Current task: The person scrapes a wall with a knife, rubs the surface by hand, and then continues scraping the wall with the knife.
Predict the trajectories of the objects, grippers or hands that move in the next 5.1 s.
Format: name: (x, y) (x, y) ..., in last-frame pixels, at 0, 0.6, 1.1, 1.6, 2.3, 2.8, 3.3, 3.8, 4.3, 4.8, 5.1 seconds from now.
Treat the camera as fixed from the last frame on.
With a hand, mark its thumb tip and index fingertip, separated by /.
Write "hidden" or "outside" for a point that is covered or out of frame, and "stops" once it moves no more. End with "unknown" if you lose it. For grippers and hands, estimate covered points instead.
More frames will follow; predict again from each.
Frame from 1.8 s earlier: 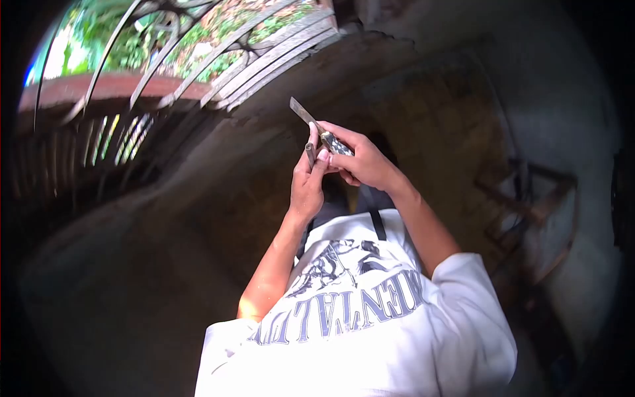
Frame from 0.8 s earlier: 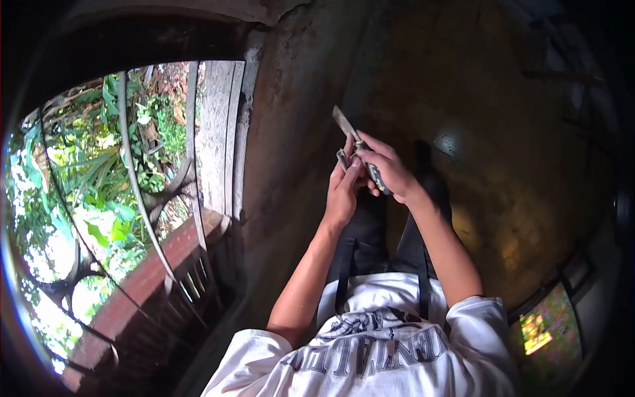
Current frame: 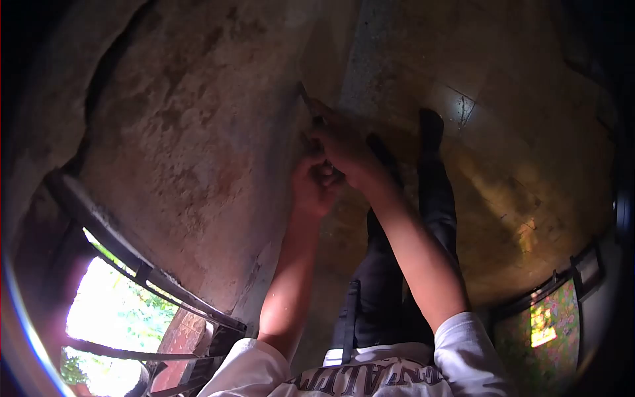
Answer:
putty knife with patterned handle: (317, 121) (320, 101) (327, 105) (321, 118) (332, 121) (315, 130) (313, 125) (318, 116) stops
folded piece of sandpaper: (309, 176) (302, 130) (304, 125) hidden hidden hidden hidden (307, 118) (308, 114) stops
left hand: (311, 146)/(322, 147) (313, 126)/(332, 106) (322, 113)/(328, 118) (327, 135)/(339, 140) (357, 160)/(348, 138) (318, 146)/(327, 147) (310, 121)/(325, 130) (309, 111)/(333, 128) (311, 108)/(335, 124) (310, 104)/(336, 117) (324, 106)/(338, 112)
right hand: (313, 133)/(314, 106) (322, 111)/(314, 83) (319, 110)/(314, 89) (316, 120)/(315, 100) (320, 119)/(325, 82) (302, 117)/(310, 80) (299, 99)/(304, 77) (304, 85)/(306, 66) stops

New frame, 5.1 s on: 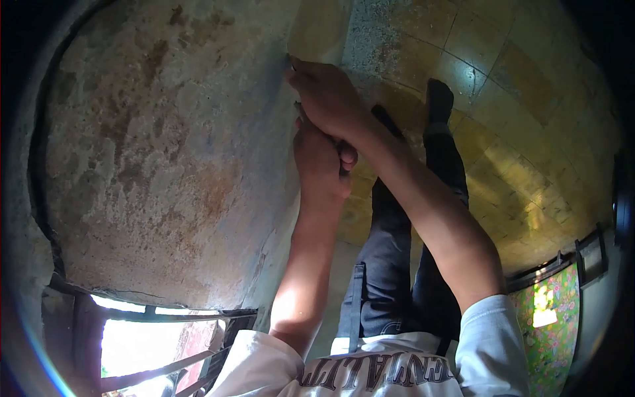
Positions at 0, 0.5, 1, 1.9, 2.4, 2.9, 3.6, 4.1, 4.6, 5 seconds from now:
left hand: (316, 102)/(333, 108) (317, 111)/(326, 116) (322, 117)/(328, 122) (336, 121)/(340, 129) (336, 115)/(340, 119) (330, 116)/(332, 119) (338, 109)/(346, 126) (338, 126)/(344, 125) (334, 114)/(340, 127) (324, 104)/(334, 117)
right hand: (291, 74)/(291, 55) (281, 116)/(297, 62) (296, 113)/(296, 64) (301, 99)/(297, 59) (299, 97)/(296, 57) (295, 97)/(298, 57) (303, 84)/(300, 53) (303, 87)/(298, 63) (297, 87)/(297, 67) (290, 86)/(290, 62)

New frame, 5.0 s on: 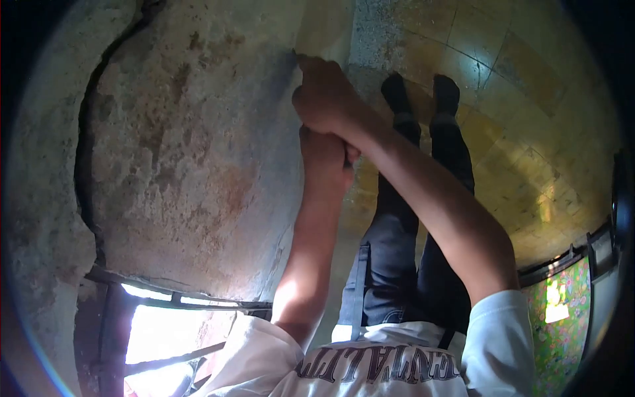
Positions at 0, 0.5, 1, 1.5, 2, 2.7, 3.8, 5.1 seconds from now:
putty knife with patterned handle: (315, 103) (319, 102) (319, 104) (322, 95) (329, 95) (320, 102) (328, 94) (323, 79)
left hand: (333, 105)/(342, 117) (319, 104)/(338, 122) (321, 100)/(342, 118) (323, 93)/(343, 111) (335, 94)/(352, 108) (324, 105)/(336, 115) (349, 101)/(355, 111) (335, 87)/(345, 97)
right hand: (301, 90)/(300, 67) (297, 78)/(299, 57) (298, 71)/(299, 73) (300, 75)/(302, 70) (310, 87)/(309, 67) (294, 88)/(299, 70) (320, 90)/(313, 52) (306, 74)/(307, 44)

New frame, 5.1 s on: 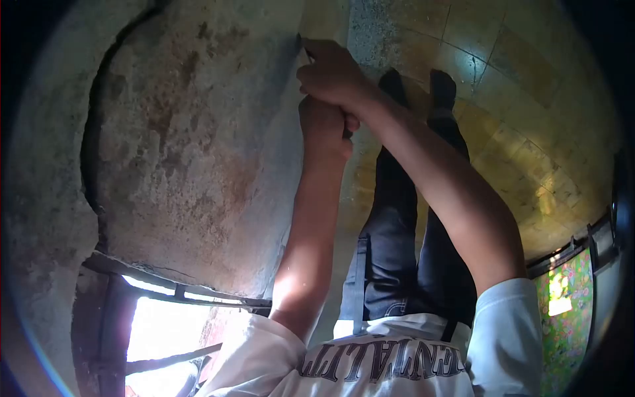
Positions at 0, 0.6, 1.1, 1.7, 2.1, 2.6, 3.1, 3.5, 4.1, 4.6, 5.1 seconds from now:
putty knife with patterned handle: (319, 79) (340, 121) (370, 171) (372, 159) (369, 159) (399, 158) (405, 152) (432, 153) (370, 175) (361, 178) (370, 176)
folded piece of sandpaper: hidden (335, 142) (360, 188) (370, 183) (378, 174) (417, 193) (426, 178) (445, 187) (298, 37) (304, 40) (297, 60)
left hand: (331, 87)/(341, 95) (347, 138)/(348, 129) (376, 191)/(375, 169) (383, 183)/(382, 172) (386, 176)/(384, 176) (400, 174)/(405, 180) (415, 170)/(416, 172) (434, 176)/(435, 177) (372, 182)/(376, 183) (363, 187)/(370, 189) (374, 187)/(375, 190)
right hand: (303, 75)/(303, 45) (346, 126)/(337, 106) (383, 180)/(374, 175) (384, 193)/(386, 192) (394, 180)/(398, 177) (404, 186)/(405, 180) (426, 175)/(433, 170) (440, 184)/(435, 177) (297, 54)/(301, 37) (301, 50)/(308, 46) (295, 73)/(300, 51)

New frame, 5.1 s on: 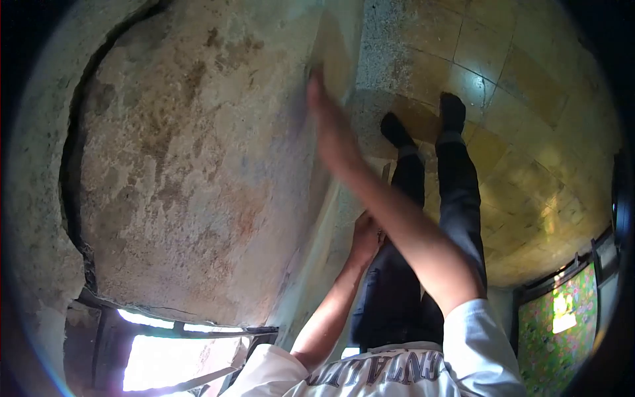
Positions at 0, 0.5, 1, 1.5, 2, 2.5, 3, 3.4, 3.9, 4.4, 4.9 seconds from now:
putty knife with patterned handle: (383, 203) (384, 198) (385, 193) (353, 182) (337, 184) (329, 183) (323, 187) (338, 194) (331, 199) (335, 192) (343, 193)
folded piece of sandpaper: (314, 76) (308, 77) (324, 18) (319, 63) (317, 97) (317, 108) (319, 116) (319, 105) (310, 92) (310, 63) (332, 102)
left hand: (387, 215)/(387, 218) (388, 209)/(391, 216) (387, 208)/(391, 212) (360, 200)/(365, 200) (347, 201)/(354, 196) (341, 202)/(340, 191) (335, 208)/(335, 197) (347, 216)/(349, 206) (340, 218)/(342, 209) (344, 212)/(346, 203) (350, 212)/(319, 190)
right hand: (312, 90)/(316, 66) (308, 101)/(310, 77) (315, 50)/(318, 34) (313, 77)/(324, 64) (325, 95)/(316, 96) (319, 114)/(320, 104) (320, 124)/(320, 112) (324, 116)/(320, 103) (310, 118)/(314, 91) (307, 73)/(314, 50) outside

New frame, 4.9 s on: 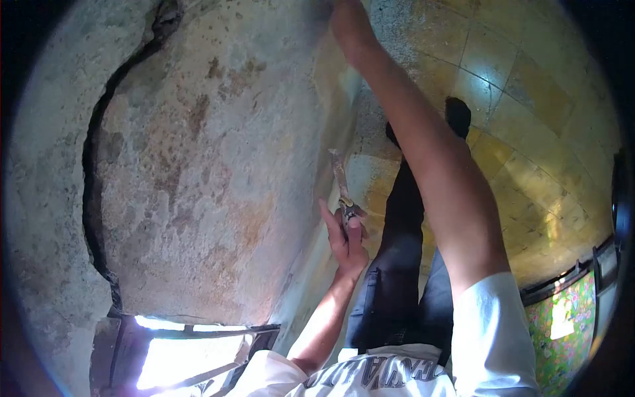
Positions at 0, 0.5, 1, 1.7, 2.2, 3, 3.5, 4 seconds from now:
putty knife with patterned handle: (345, 201) (348, 197) (396, 197) (359, 195) (330, 167) (346, 150) (347, 148) (352, 146)
folded piece of sandpaper: (337, 114) (355, 149) (411, 202) hidden hidden (332, 142) stops
left hand: (352, 220)/(322, 197) (366, 210)/(339, 192) (415, 218)/(393, 195) (389, 224)/(378, 199) (320, 175)/(345, 188) (344, 153)/(365, 171) (344, 150)/(366, 169) (346, 145)/(368, 164)
right hand: outside (364, 140)/(360, 139) (416, 198)/(409, 180) (352, 154)/(352, 130) (316, 128)/(320, 98) (321, 105)/(317, 89) (318, 103)/(316, 88) (321, 97)/(319, 83)

